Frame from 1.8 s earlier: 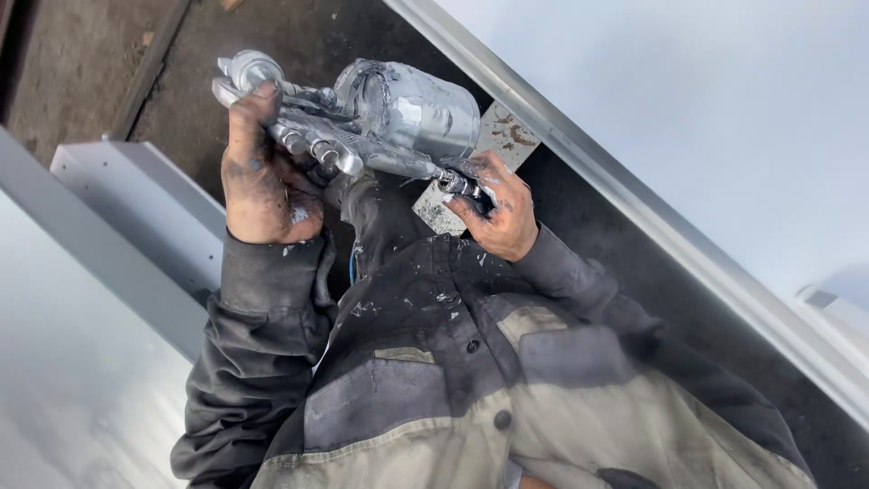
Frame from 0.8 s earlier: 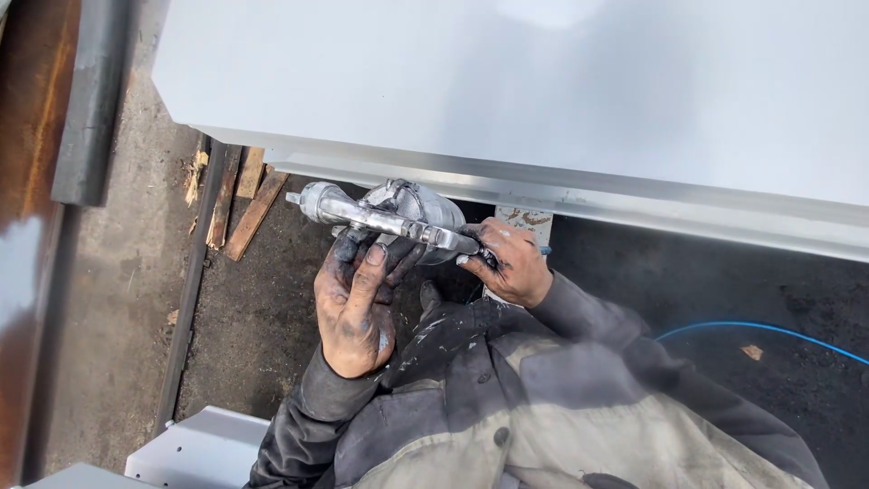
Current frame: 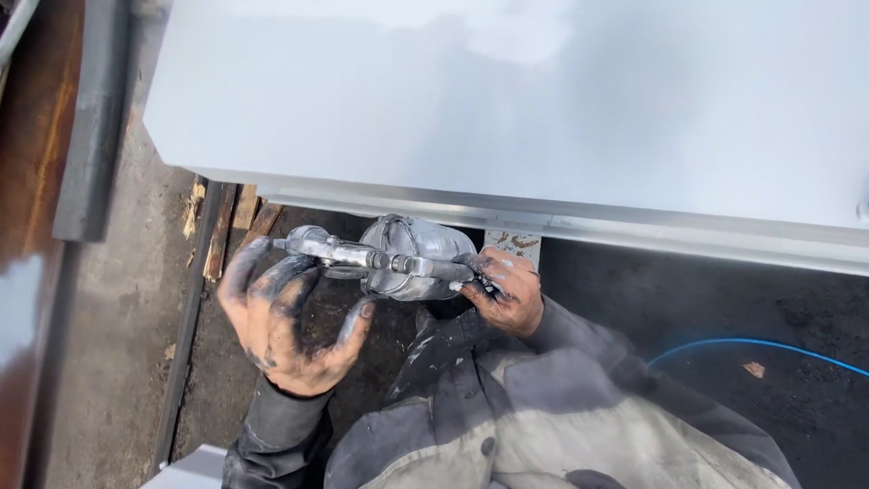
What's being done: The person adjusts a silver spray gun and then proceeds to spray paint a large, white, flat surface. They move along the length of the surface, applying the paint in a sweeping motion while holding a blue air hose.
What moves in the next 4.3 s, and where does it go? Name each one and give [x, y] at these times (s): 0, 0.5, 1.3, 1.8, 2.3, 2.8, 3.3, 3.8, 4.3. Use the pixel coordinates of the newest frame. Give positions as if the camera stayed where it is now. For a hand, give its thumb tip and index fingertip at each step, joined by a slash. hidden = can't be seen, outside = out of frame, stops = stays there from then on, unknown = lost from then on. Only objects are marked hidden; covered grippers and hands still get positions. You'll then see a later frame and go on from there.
silver spray gun: [391, 258] [422, 264] [434, 248] [426, 263] [405, 265] [406, 264] [402, 256] [397, 274] [386, 268]
blue air hose: [726, 341] [727, 344] [790, 330] [702, 286] [658, 269] [651, 261] [539, 244] [538, 245] [523, 235]
left hand: [367, 296]/[316, 265] [402, 284]/[392, 228] [406, 260]/[396, 241] [395, 257]/[383, 237] [376, 266]/[361, 250] [371, 271]/[361, 256] [381, 270]/[366, 258] [375, 276]/[364, 266] [358, 296]/[323, 282]
right hand: [458, 283]/[465, 262] [463, 284]/[470, 272] [485, 277]/[496, 233] [489, 292]/[492, 256] [468, 294]/[459, 255] [465, 281]/[460, 262] [454, 272]/[453, 259] [446, 286]/[450, 273] [461, 294]/[440, 262]

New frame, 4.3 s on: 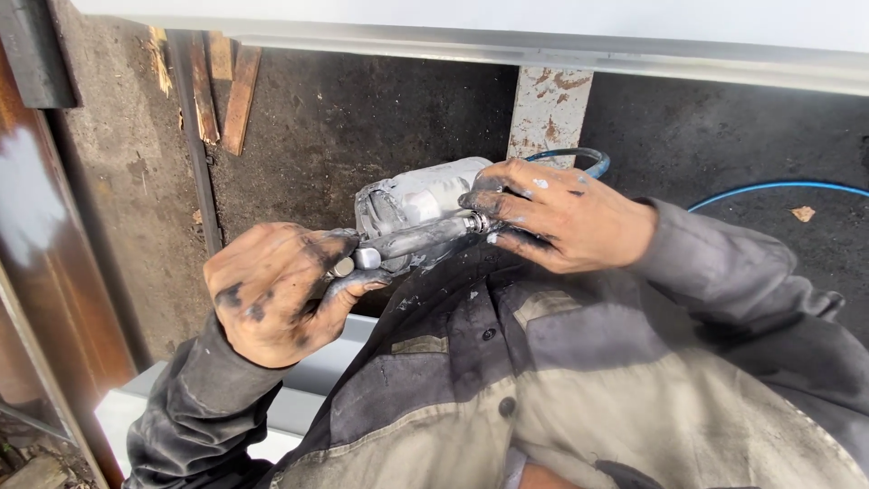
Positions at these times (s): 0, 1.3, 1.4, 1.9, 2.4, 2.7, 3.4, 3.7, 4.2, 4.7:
silver spray gun: [407, 221] [419, 246] [411, 253] [426, 242] [426, 252] [426, 261] [428, 182] [407, 179] [387, 157] [311, 176]
blue air hose: [597, 159] [601, 180] [586, 192] [619, 172] [618, 196] [618, 198] [616, 183] [730, 212] [584, 200] [441, 202]
left hand: [378, 273]/[330, 264] [392, 271]/[355, 263] [381, 275]/[337, 258] [387, 285]/[355, 265] [388, 284]/[355, 265] [392, 281]/[365, 267] [461, 269]/[444, 262] [492, 248]/[492, 244] [440, 232]/[447, 230] [335, 241]/[338, 236]
right hand: [504, 236]/[478, 198] [482, 261]/[482, 229] [487, 271]/[477, 231] [521, 244]/[485, 209] [516, 258]/[509, 233] [499, 267]/[503, 242] [471, 265]/[473, 202] [495, 259]/[495, 218] [419, 237]/[430, 219] [377, 241]/[392, 222]

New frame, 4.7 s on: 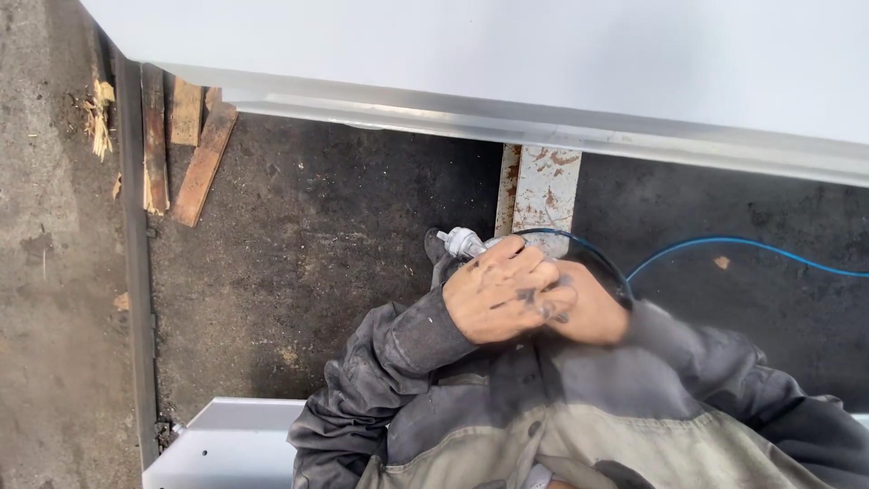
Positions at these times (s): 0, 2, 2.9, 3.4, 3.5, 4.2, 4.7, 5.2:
silver spray gun: [467, 244] [721, 191] outside outside outside [577, 124] outside outside
blue air hose: [608, 264] [497, 247] [223, 115] [276, 150] [311, 161] [411, 219] [264, 154] [186, 123]
left hand: [558, 309]/[545, 303] [330, 234]/[329, 224] [166, 209]/[165, 217] [202, 230]/[200, 223] [217, 225]/[217, 216] [262, 218]/[261, 218] [197, 220]/[195, 225] [177, 218]/[179, 222]
right hand: [534, 308]/[533, 288] [811, 179]/[801, 162] outside outside outside [623, 89]/[630, 102] outside outside

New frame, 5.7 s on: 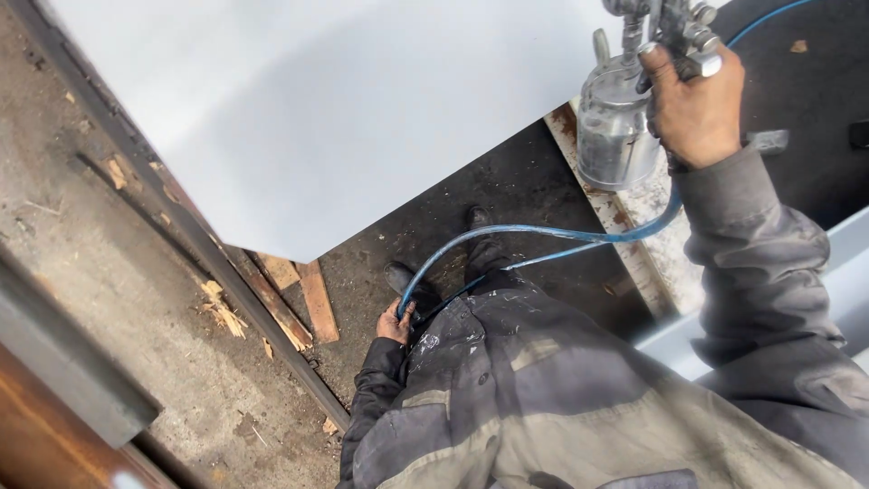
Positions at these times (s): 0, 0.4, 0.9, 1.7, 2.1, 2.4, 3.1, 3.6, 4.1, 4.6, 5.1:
silver spray gun: [631, 79] [761, 50] [502, 150] [393, 203] [662, 86] [753, 70] [399, 219] [377, 234] [683, 99] [647, 126] [371, 255]
blue air hose: [536, 230] [587, 214] [469, 239] [398, 253] [540, 221] [571, 207] [392, 261] [373, 270] [555, 216] [527, 222] [363, 283]
left hand: [412, 306]/[411, 304] [432, 290]/[436, 284] [399, 312]/[399, 310] [377, 323]/[378, 334] [418, 293]/[416, 296] [440, 282]/[438, 281] [386, 323]/[386, 332] [382, 320]/[383, 331] [433, 287]/[430, 287] [427, 288]/[425, 292] [376, 332]/[375, 340]
right hand: [648, 52]/[654, 43] [787, 8]/outside [498, 149]/[513, 139] [382, 216]/[402, 193] [666, 76]/[678, 57] [782, 52]/[798, 27] [395, 238]/[416, 211] [370, 261]/[392, 226] [685, 95]/[702, 72] [651, 128]/[664, 112] [367, 277]/[384, 249]

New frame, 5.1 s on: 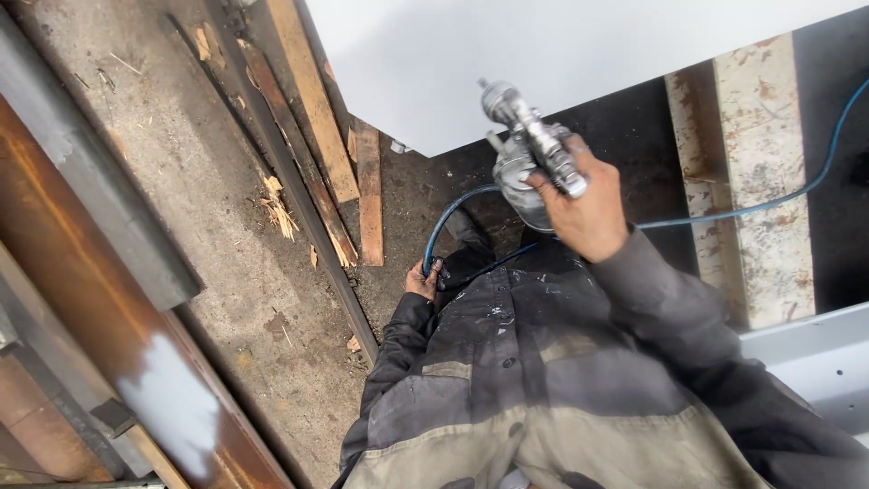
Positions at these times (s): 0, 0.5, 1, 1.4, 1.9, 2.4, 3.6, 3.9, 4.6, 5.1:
silver spray gun: [530, 149] [560, 152] outside outside [601, 146] [503, 187] [767, 139] [526, 191] [738, 156] outside
blue air hose: [462, 198] [473, 194] [720, 185] [722, 182] [502, 190] [439, 219] [604, 188] [449, 220] [596, 201] [707, 197]
left hand: [441, 260]/[437, 268] [450, 247]/[445, 256] [518, 238]/[517, 235] [519, 229]/[518, 225] [445, 256]/[437, 264] [436, 261]/[427, 273] [492, 247]/[483, 247] [439, 272]/[434, 279] [477, 253]/[468, 257] [531, 250]/[516, 239]
right hand: [520, 173]/[544, 147] [547, 172]/[571, 148] outside outside [585, 163]/[619, 148] [497, 217]/[517, 183] [749, 151]/[786, 145] [521, 218]/[536, 197] [728, 164]/[758, 159] outside

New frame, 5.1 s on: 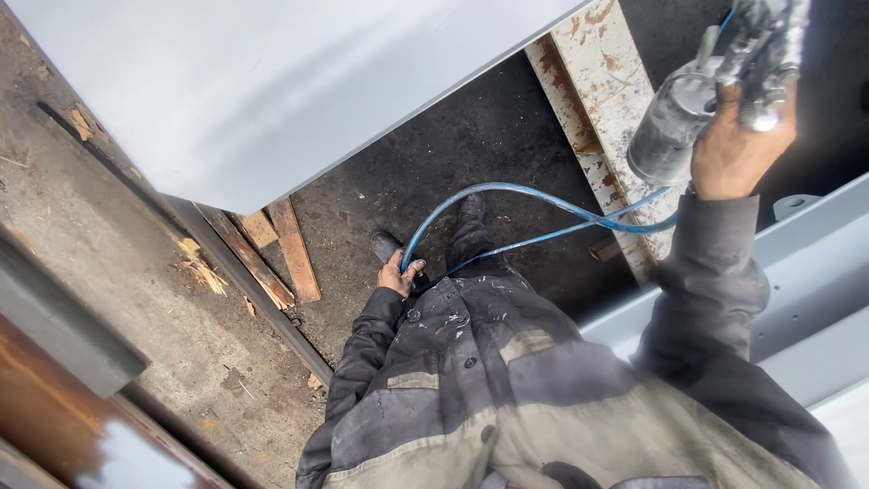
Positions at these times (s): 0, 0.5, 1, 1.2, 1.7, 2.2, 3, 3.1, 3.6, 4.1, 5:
silver spray gun: [713, 88] [429, 192] [336, 271] [421, 217] [700, 81] [484, 171] [439, 222] [498, 193] [727, 91] [475, 202] [480, 217]
blue air hose: [530, 192] [397, 222] [326, 282] [375, 236] [534, 183] [443, 217] [391, 232] [448, 218] [561, 176] [430, 216] [416, 229]
left hand: [422, 263]/[409, 255] [381, 286]/[376, 288] [354, 302]/[354, 309] [372, 287]/[369, 294] [432, 259]/[403, 243] [383, 268]/[375, 255] [364, 287]/[353, 277] [377, 276]/[367, 265] [438, 247]/[428, 233] [391, 282]/[379, 271] [390, 287]/[378, 274]
right hand: [724, 69]/[746, 53] [420, 222]/[442, 191] [332, 300]/[347, 262] [415, 250]/[436, 214] [716, 82]/[731, 65] [478, 197]/[504, 181] [427, 248]/[454, 222] [492, 215]/[517, 201] [737, 84]/[758, 68] [468, 221]/[492, 205] [473, 239]/[495, 222]

